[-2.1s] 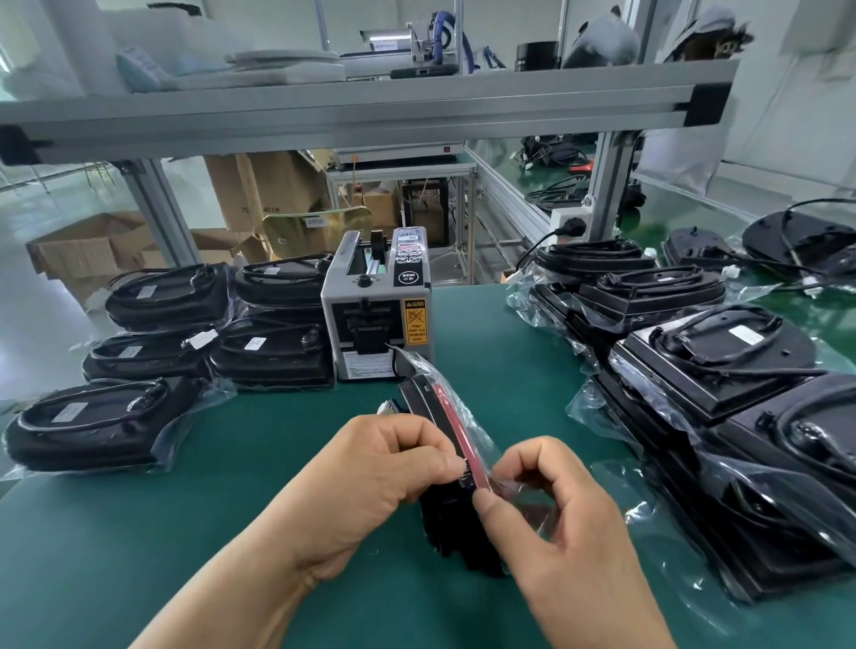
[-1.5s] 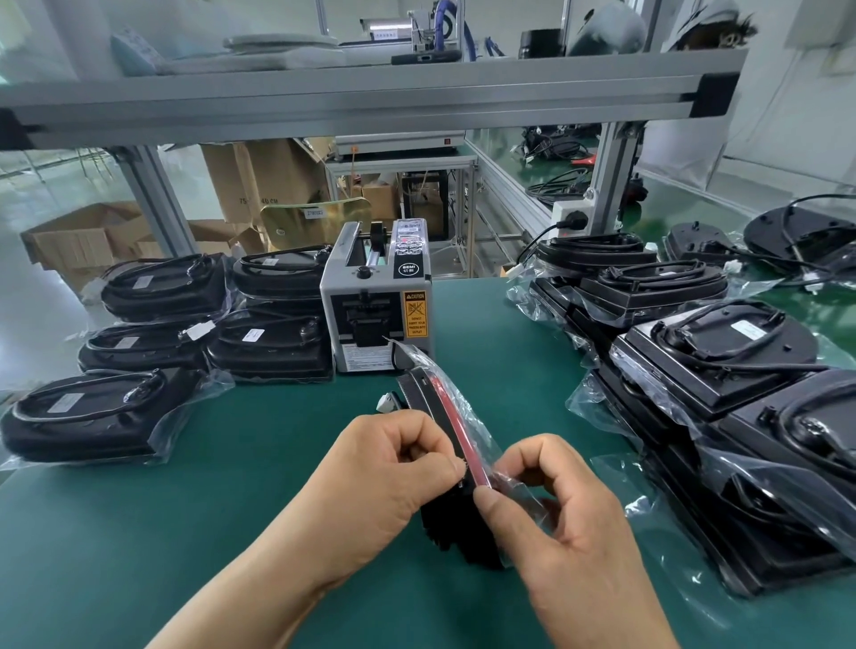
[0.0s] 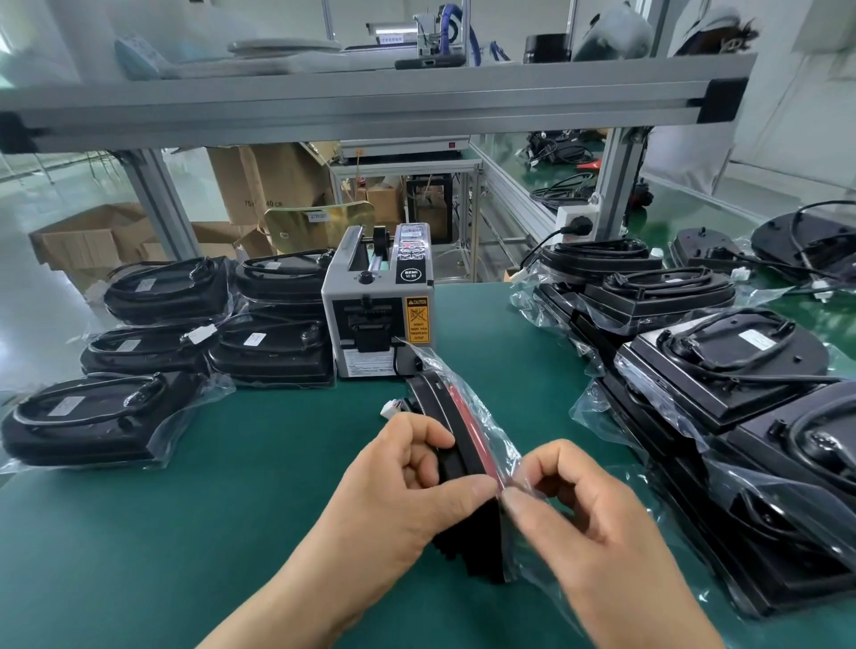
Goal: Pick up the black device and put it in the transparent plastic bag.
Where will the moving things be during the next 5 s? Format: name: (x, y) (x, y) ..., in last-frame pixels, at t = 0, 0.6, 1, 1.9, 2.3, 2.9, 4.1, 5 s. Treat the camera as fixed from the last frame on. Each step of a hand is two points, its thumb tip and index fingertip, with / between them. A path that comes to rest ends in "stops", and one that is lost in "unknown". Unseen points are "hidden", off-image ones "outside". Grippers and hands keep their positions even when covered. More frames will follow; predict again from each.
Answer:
black lamp device in clear plastic: (461, 475) (469, 474) (465, 478) (465, 480) (462, 479) (459, 481) (488, 478) (234, 322)
left hand: (495, 492)/(457, 442) (380, 342)/(378, 354) (374, 318)/(368, 322) (438, 372)/(426, 381) (440, 375)/(429, 385) (434, 379)/(422, 391) (388, 401)/(408, 390) (144, 293)/(169, 328)
right hand: (486, 490)/(513, 502) (446, 363)/(465, 375) (441, 365)/(465, 379) (450, 372)/(469, 389) (451, 372)/(467, 388) (442, 373)/(460, 390) (441, 433)/(427, 355) (215, 356)/(279, 309)

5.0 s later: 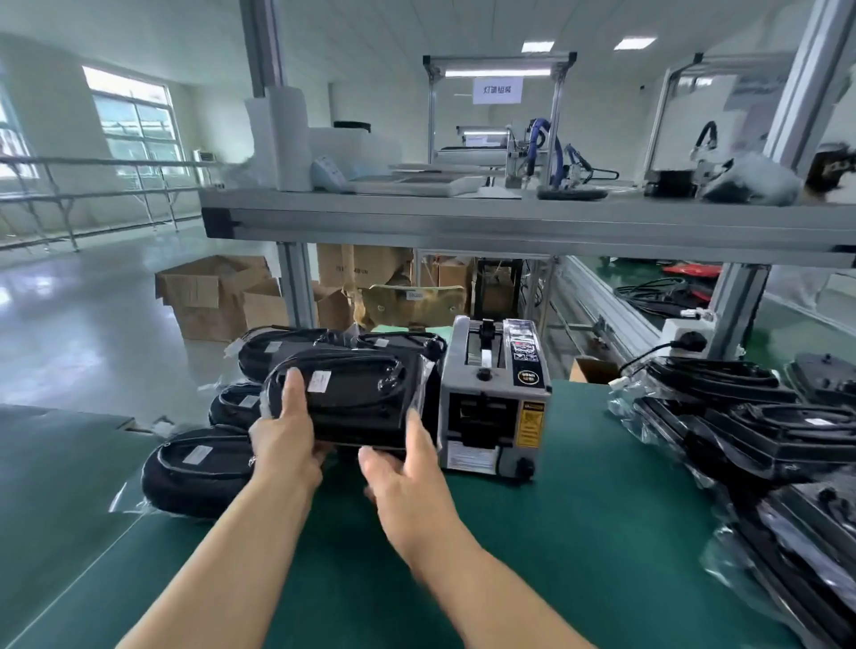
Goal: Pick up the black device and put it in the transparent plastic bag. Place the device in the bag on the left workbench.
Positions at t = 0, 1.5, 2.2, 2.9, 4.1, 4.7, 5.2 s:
black lamp device in clear plastic: (348, 395) (373, 398) stops
black lamp device in clear plastic: (823, 549) (823, 549) (823, 549) outside (635, 585) (625, 592) (615, 607)
left hand: (293, 366)/(299, 396) (415, 464)/(400, 439) outside outside (569, 542)/(560, 542) (477, 412)/(474, 417) (624, 511)/(613, 523)
right hand: (357, 440)/(407, 397) (465, 507)/(470, 461) outside outside (619, 541)/(648, 485) (604, 585)/(629, 509) outside/(622, 549)

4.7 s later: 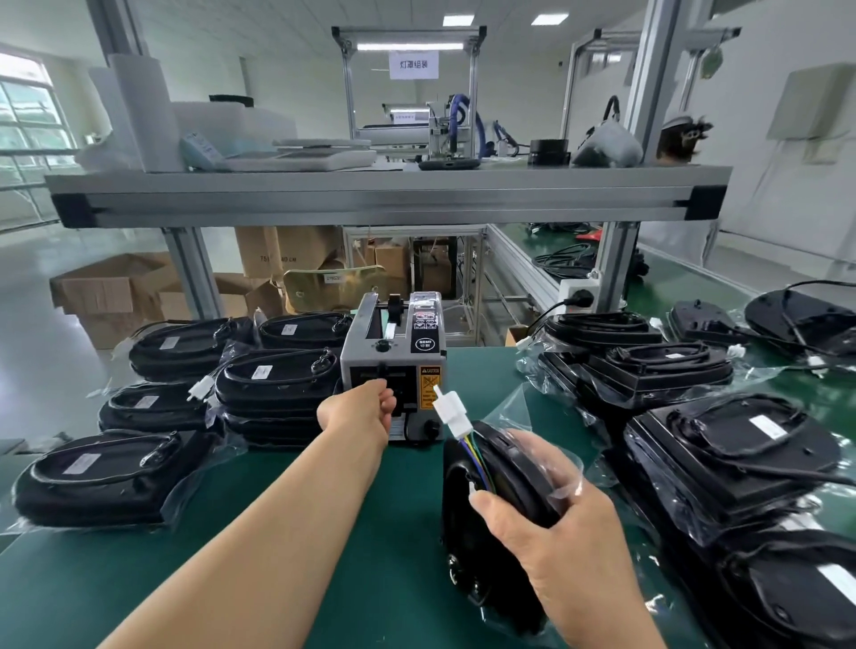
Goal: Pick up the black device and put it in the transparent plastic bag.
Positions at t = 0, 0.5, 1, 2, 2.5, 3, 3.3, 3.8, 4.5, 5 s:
black lamp device in clear plastic: (506, 522) (494, 534) (486, 532) (484, 529) (484, 528) (480, 528) (479, 526) (453, 487) (506, 533) (486, 504)
left hand: (383, 383)/(378, 388) (459, 444)/(444, 455) (464, 468)/(462, 480) (468, 475)/(467, 486) (466, 476)/(461, 489) (459, 479)/(442, 474) (480, 486)/(439, 475) (476, 500)/(433, 432) outside/(497, 594) (370, 388)/(378, 397)
right hand: (467, 515)/(488, 446) (461, 572)/(473, 480) (445, 566)/(467, 474) (442, 565)/(469, 479) (441, 562)/(467, 477) (439, 561)/(466, 472) (432, 556)/(465, 472) (419, 563)/(458, 432) (483, 620)/(499, 508) (514, 522)/(501, 465)

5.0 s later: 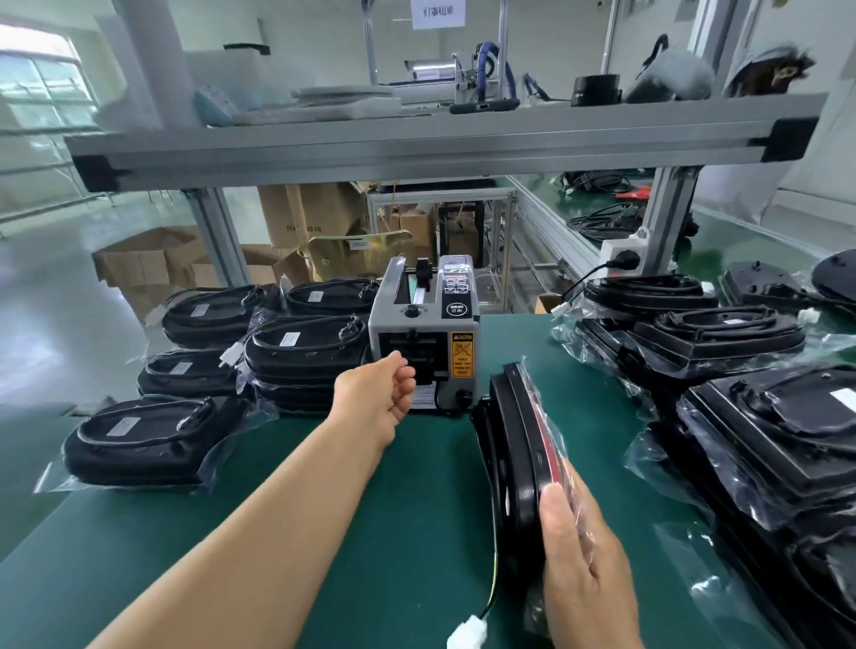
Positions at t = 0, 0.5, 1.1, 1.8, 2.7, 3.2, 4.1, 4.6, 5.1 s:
black lamp device in clear plastic: (522, 475) (520, 474) (519, 476) (515, 476) (515, 473) (511, 473) (506, 480) stops
left hand: (400, 355)/(408, 364) (408, 360)/(412, 350) (408, 353)/(404, 358) (404, 353)/(404, 360) (418, 366)/(420, 369) (502, 441)/(507, 439) (524, 493)/(504, 476) (530, 480)/(511, 511) (502, 494)/(507, 504)
right hand: (560, 498)/(544, 437) (546, 495)/(538, 441) (559, 505)/(536, 443) (547, 496)/(533, 440) (555, 504)/(532, 439) (528, 496)/(516, 444) (531, 507)/(532, 504) (527, 509)/(531, 501) (531, 517)/(544, 472)

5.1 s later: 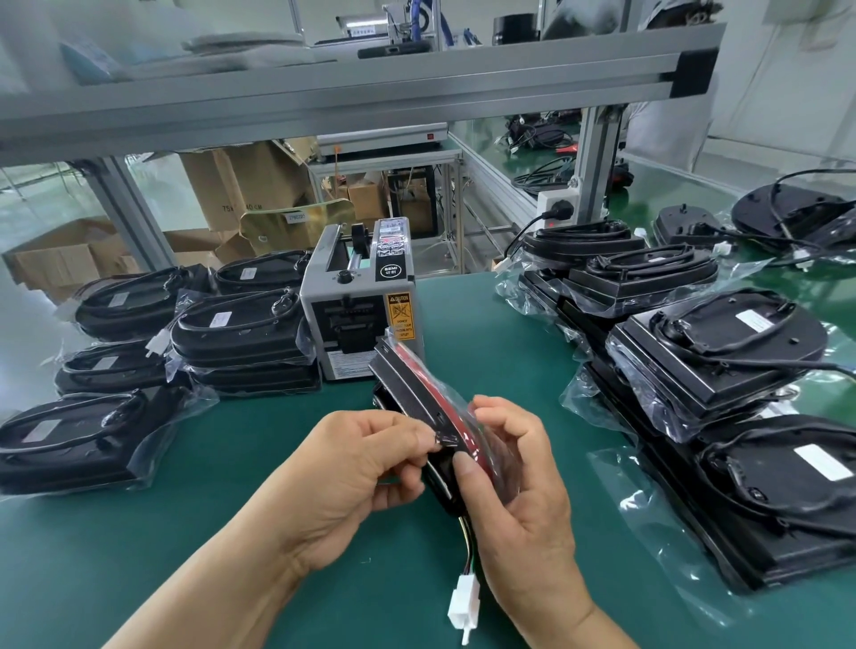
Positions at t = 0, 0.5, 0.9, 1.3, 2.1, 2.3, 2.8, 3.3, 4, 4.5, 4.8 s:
black lamp device in clear plastic: (435, 426) (437, 429) (439, 427) (441, 426) (436, 425) (438, 422) (476, 431) stops
left hand: (435, 442)/(437, 450) (432, 407)/(425, 426) (446, 418)/(433, 428) (441, 415)/(428, 428) (430, 394)/(409, 387) (450, 400)/(422, 392) (493, 419)/(450, 401) (341, 323)/(346, 327) (345, 329)/(344, 332) (357, 323)/(354, 321) (392, 339)/(402, 355)
right hand: (461, 459)/(471, 416) (454, 462)/(480, 407) (451, 463)/(477, 411) (454, 461)/(478, 411) (451, 466)/(473, 415) (460, 462)/(481, 413) (454, 360)/(469, 352) (438, 367)/(439, 350) (438, 364)/(443, 344) (444, 367)/(438, 362) (436, 380)/(430, 370)

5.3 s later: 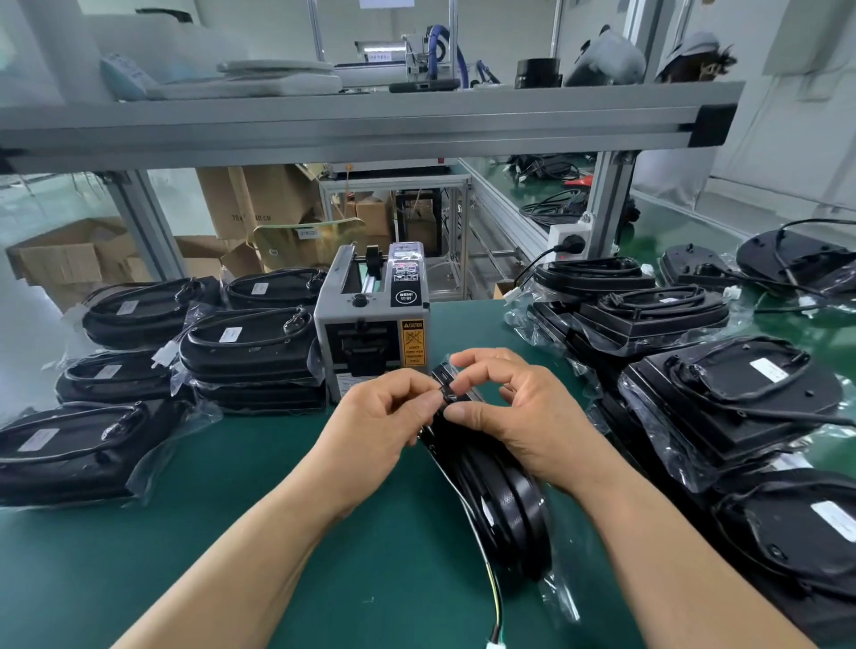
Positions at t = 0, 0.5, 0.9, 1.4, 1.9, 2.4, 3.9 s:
black lamp device in clear plastic: (490, 471) (491, 471) (488, 469) (490, 469) (490, 469) (490, 468) (508, 485)
left hand: (438, 394)/(446, 409) (447, 396)/(450, 403) (443, 366)/(437, 375) (444, 366)/(440, 377) (446, 369)/(442, 378) (448, 368)/(440, 377) (513, 428)/(537, 425)
right hand: (445, 418)/(453, 400) (447, 412)/(459, 408) (446, 418)/(472, 377) (450, 419)/(469, 378) (449, 419)/(471, 379) (452, 415)/(473, 380) (473, 463)/(454, 401)

